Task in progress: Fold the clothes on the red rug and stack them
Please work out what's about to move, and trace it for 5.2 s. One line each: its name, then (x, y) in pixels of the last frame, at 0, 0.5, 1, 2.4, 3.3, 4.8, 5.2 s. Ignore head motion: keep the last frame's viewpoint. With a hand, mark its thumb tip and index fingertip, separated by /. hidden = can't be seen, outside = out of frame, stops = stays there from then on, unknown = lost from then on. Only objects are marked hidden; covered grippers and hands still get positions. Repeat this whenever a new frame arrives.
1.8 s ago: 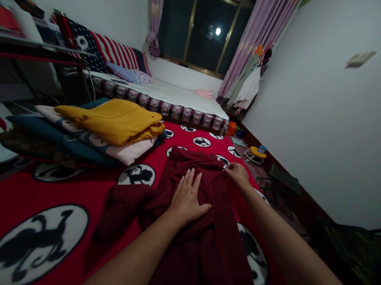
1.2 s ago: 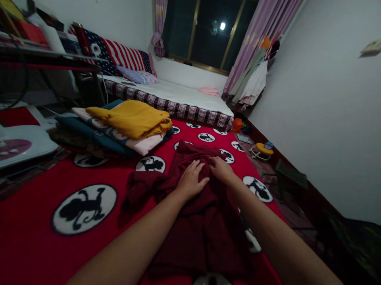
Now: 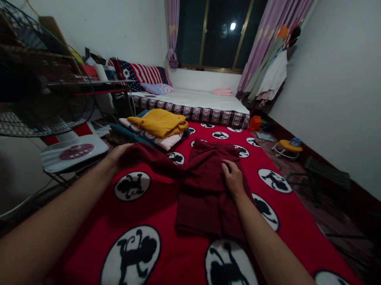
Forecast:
maroon zip-neck top: (207, 187) (206, 184) (205, 185) (208, 185) (206, 188) (213, 181) (212, 181)
right hand: (224, 164)/(221, 161) (223, 164)/(218, 168) (223, 165)/(218, 168) (231, 163)/(221, 163) (220, 161)/(221, 154) (277, 201)/(268, 187) (259, 219)/(255, 199)

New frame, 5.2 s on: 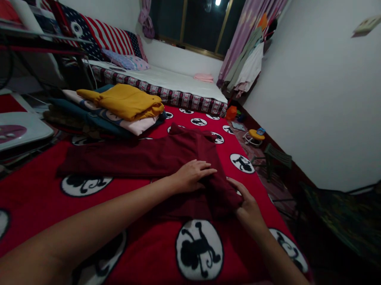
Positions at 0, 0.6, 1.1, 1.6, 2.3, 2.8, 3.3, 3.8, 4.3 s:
maroon zip-neck top: (188, 166) (189, 165) (189, 170) (189, 171) (185, 171) (185, 170) (186, 169) (184, 173) (200, 171)
left hand: (204, 186)/(216, 172) (229, 182)/(228, 178) (215, 183)/(214, 181) (199, 161)/(201, 154) (194, 155)/(186, 142) (180, 156)/(180, 145) (98, 154)/(79, 149) (174, 103)/(167, 105) (206, 148)/(203, 135)
right hand: (228, 197)/(226, 180) (225, 200)/(236, 182) (227, 179)/(222, 174) (199, 140)/(198, 138) (196, 137)/(200, 130) (184, 148)/(188, 137) (180, 155)/(181, 147) (187, 146)/(195, 131) (236, 141)/(222, 137)

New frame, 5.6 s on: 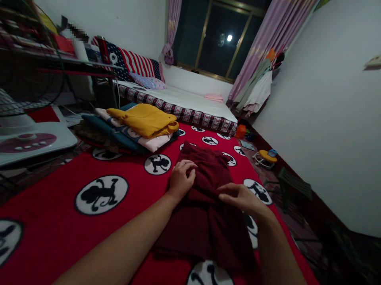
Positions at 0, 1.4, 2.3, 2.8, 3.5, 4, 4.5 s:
left hand: (193, 171)/(198, 169) (198, 179)/(201, 173) (208, 184)/(210, 174) (208, 184)/(196, 167) (205, 182)/(203, 171) (205, 184)/(212, 180) (200, 172)/(204, 173)
right hand: (223, 191)/(219, 188) (218, 166)/(218, 162) (217, 178)/(210, 171) (197, 164)/(194, 157) (206, 160)/(205, 154) (203, 161)/(206, 162) (232, 166)/(228, 167)

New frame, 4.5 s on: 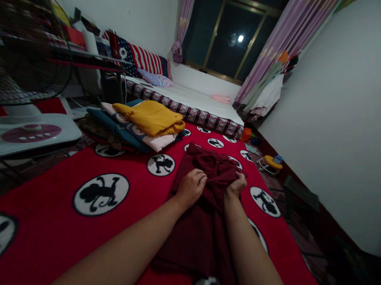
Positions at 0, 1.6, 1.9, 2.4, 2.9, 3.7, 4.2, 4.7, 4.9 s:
left hand: (205, 177)/(209, 178) (206, 164)/(211, 160) (206, 170)/(208, 169) (215, 161)/(212, 156) (211, 168)/(213, 157) (194, 166)/(198, 165) (212, 201)/(211, 176) (179, 239)/(194, 222) (172, 265)/(185, 245)

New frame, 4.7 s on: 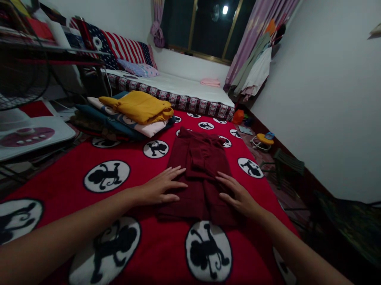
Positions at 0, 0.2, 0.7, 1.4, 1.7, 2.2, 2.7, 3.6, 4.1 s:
maroon zip-neck top: (199, 174) (200, 172) (200, 174) (198, 182) (201, 149) (199, 164) (199, 163) (199, 164) (201, 165)
left hand: (178, 201)/(189, 188) (173, 216)/(182, 202) (154, 189)/(170, 192) (157, 195)/(165, 202) (182, 131)/(178, 133) (177, 167)/(181, 163) (175, 157)/(181, 155) (190, 159)/(190, 149) (203, 169)/(204, 158)
right hand: (220, 195)/(215, 179) (224, 220)/(220, 207) (243, 207)/(229, 202) (234, 209)/(226, 205) (227, 146)/(226, 148) (223, 174)/(219, 169) (228, 167)/(222, 163) (213, 162)/(216, 153) (207, 167)/(206, 155)

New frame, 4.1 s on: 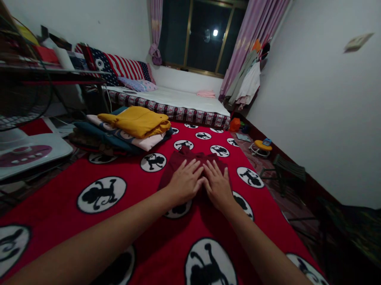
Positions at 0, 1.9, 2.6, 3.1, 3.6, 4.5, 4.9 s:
maroon zip-neck top: (199, 177) (202, 174) (188, 131) (199, 179) (197, 179) (202, 184) (202, 182)
left hand: (201, 181)/(202, 169) (171, 195)/(178, 190) (142, 169)/(141, 158) (162, 183)/(164, 173) (167, 190)/(164, 176) (168, 193)/(169, 194) (208, 184)/(208, 172)
right hand: (205, 179)/(203, 166) (178, 167)/(178, 163) (216, 117)/(221, 123) (235, 177)/(235, 177) (222, 176)/(224, 167) (229, 212)/(225, 213) (208, 178)/(208, 168)

